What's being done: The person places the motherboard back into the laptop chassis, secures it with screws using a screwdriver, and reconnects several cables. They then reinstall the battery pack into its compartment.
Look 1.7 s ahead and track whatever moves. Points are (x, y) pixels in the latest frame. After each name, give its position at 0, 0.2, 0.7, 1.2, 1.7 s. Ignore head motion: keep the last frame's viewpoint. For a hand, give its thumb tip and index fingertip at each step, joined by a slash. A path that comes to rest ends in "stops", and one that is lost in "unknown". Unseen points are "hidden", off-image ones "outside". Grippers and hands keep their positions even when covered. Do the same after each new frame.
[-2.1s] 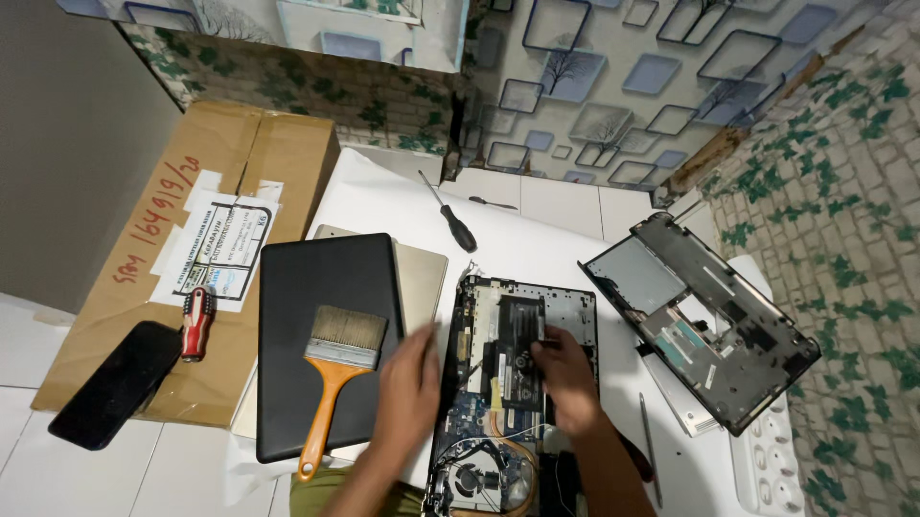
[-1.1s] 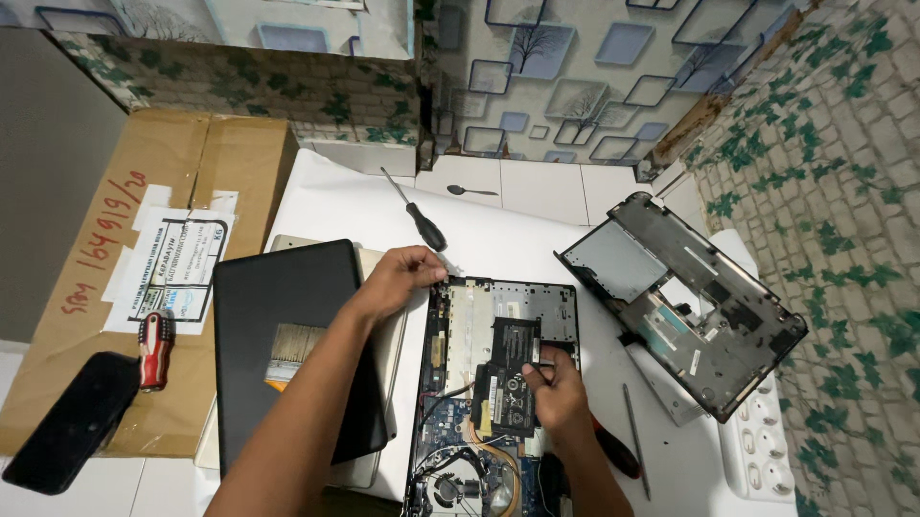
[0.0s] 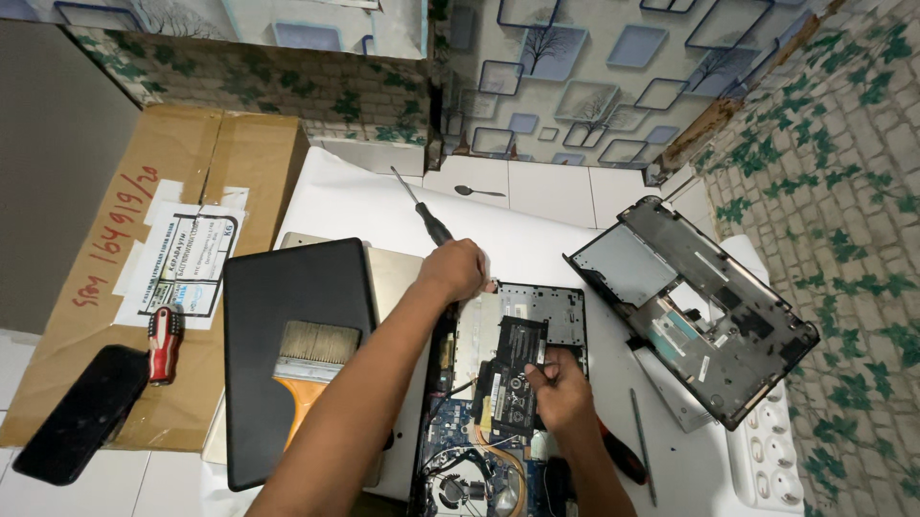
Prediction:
black laptop battery pack: (517, 373) (516, 374) (514, 376) (505, 367) (491, 355)
left hand: (475, 283)/(484, 289) (492, 295)/(475, 267) (490, 300)/(471, 274) (468, 286)/(471, 271) (394, 474)/(407, 436)
right hand: (530, 368)/(536, 364) (529, 371)/(536, 366) (527, 369)/(538, 359) (520, 362)/(535, 342) (505, 349)/(520, 331)

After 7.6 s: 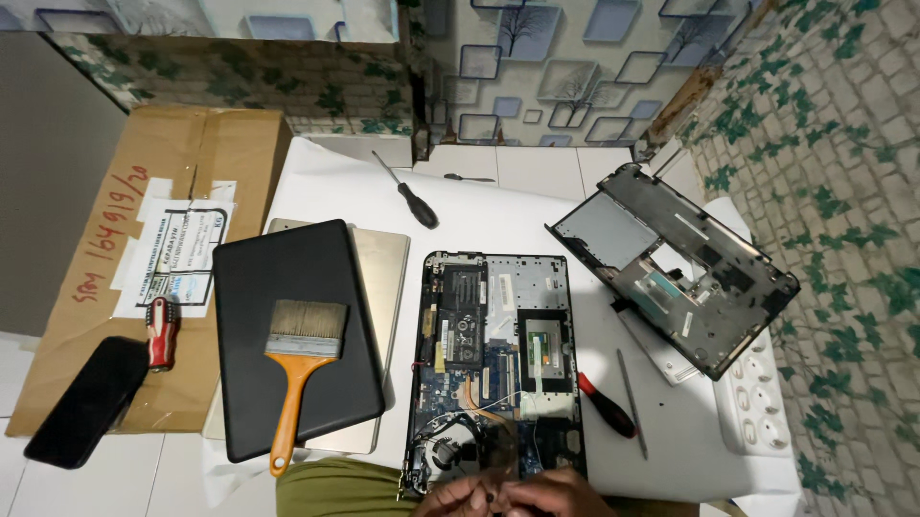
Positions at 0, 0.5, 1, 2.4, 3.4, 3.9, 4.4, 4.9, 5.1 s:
right hand: (505, 515)/(496, 505) (509, 485)/(506, 487) (665, 446)/(665, 437) (602, 434)/(615, 412) (525, 399)/(529, 378) (507, 384)/(510, 358) (445, 359)/(490, 307) (451, 327)/(475, 320) (452, 324)/(470, 317)

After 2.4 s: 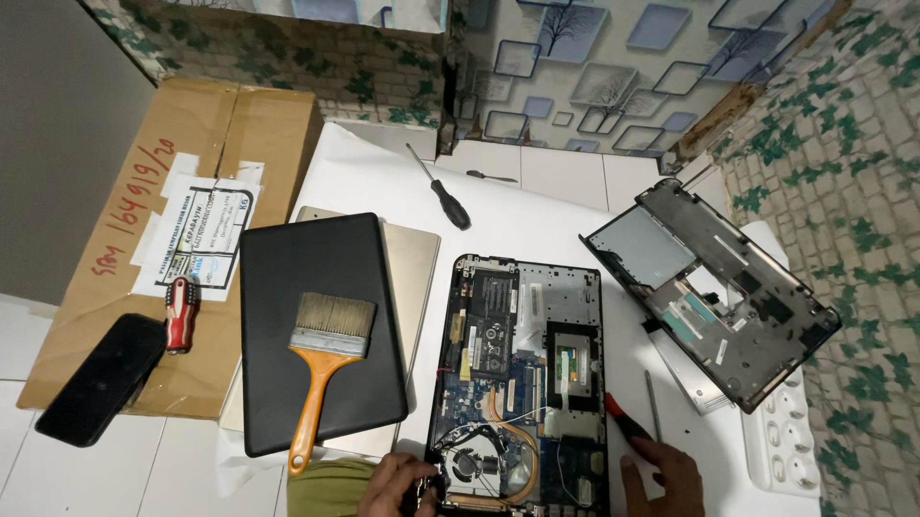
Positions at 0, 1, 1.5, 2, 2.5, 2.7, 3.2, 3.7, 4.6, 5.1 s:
left hand: (428, 491)/(435, 472) (476, 430)/(464, 394) (473, 300)/(486, 259) (471, 268)/(491, 257) (478, 260)/(491, 262) (456, 274)/(469, 255) (498, 373)/(455, 305) (501, 383)/(471, 315) (502, 379)/(480, 321) (507, 381)/(481, 321)
right hand: (624, 458)/(638, 436) (550, 416)/(554, 395) (533, 400)/(537, 373) (469, 367)/(518, 317) (479, 336)/(502, 330) (481, 333)/(498, 327) (523, 303)/(519, 298) (508, 268)/(499, 257) (507, 268)/(499, 261) (525, 265)/(513, 258)

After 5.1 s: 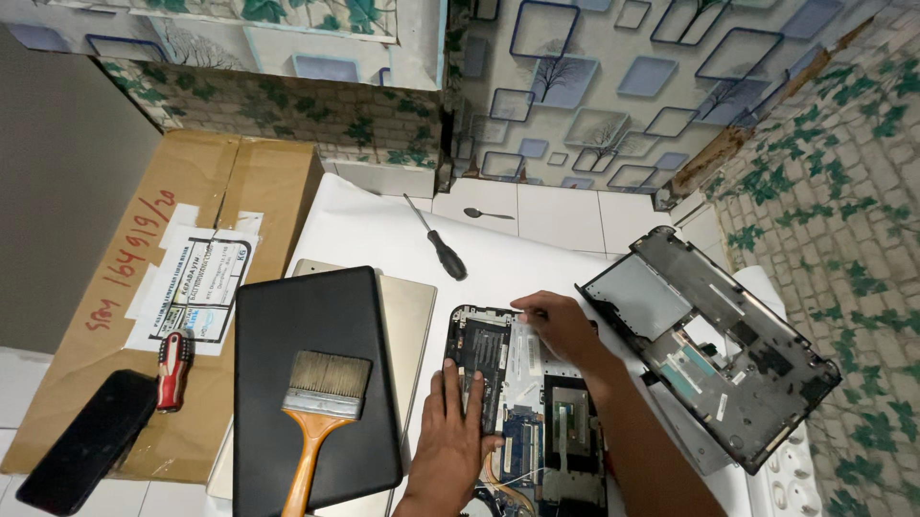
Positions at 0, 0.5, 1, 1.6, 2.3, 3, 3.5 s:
left hand: (505, 436)/(479, 374) (504, 435)/(478, 375) (507, 435)/(478, 374) (500, 440)/(479, 376) (493, 433)/(470, 373) (436, 442)/(433, 391) (431, 433)/(443, 402)
right hand: (522, 314)/(511, 307) (504, 316)/(509, 307) (507, 315)/(509, 315) (507, 318)/(510, 316) (507, 316)/(510, 310) (497, 398)/(508, 361) (474, 446)/(472, 386)

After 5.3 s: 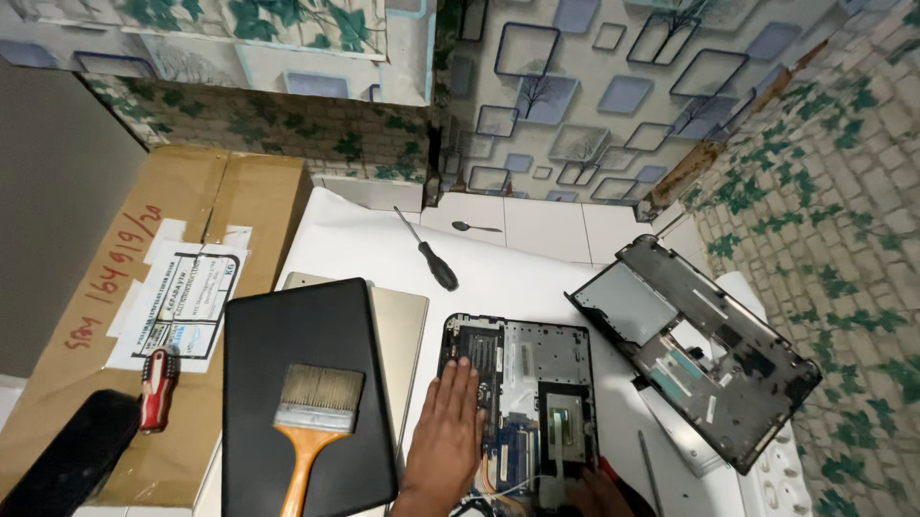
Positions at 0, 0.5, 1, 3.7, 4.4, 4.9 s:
dark laptop bottom cover: (694, 349) (694, 349) (694, 349) (719, 366) (716, 379) (708, 383)
left hand: (488, 414)/(474, 369) (481, 417)/(475, 370) (465, 412)/(465, 367) unknown

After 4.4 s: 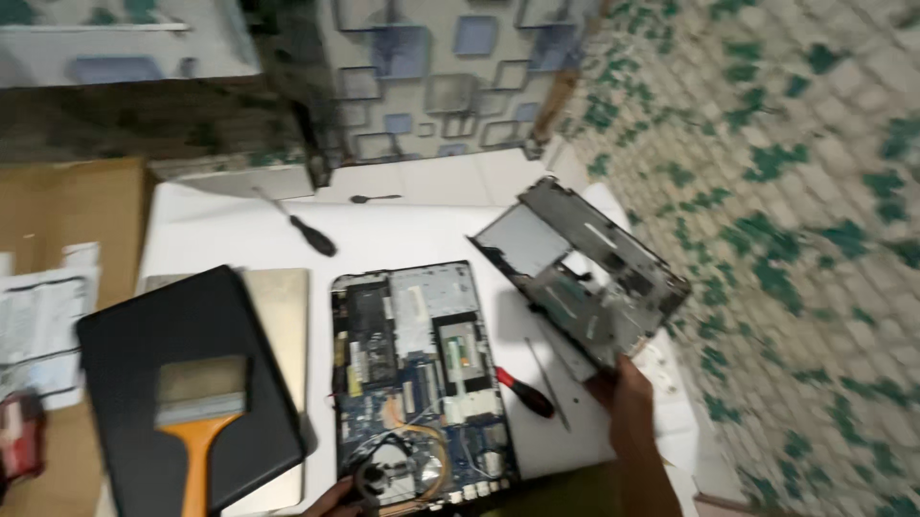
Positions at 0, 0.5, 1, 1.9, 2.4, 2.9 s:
right hand: (621, 355)/(608, 355) (578, 392)/(595, 385) (579, 391)/(585, 388) (573, 401)/(579, 390) (585, 394)/(595, 385) (567, 381)/(587, 385)

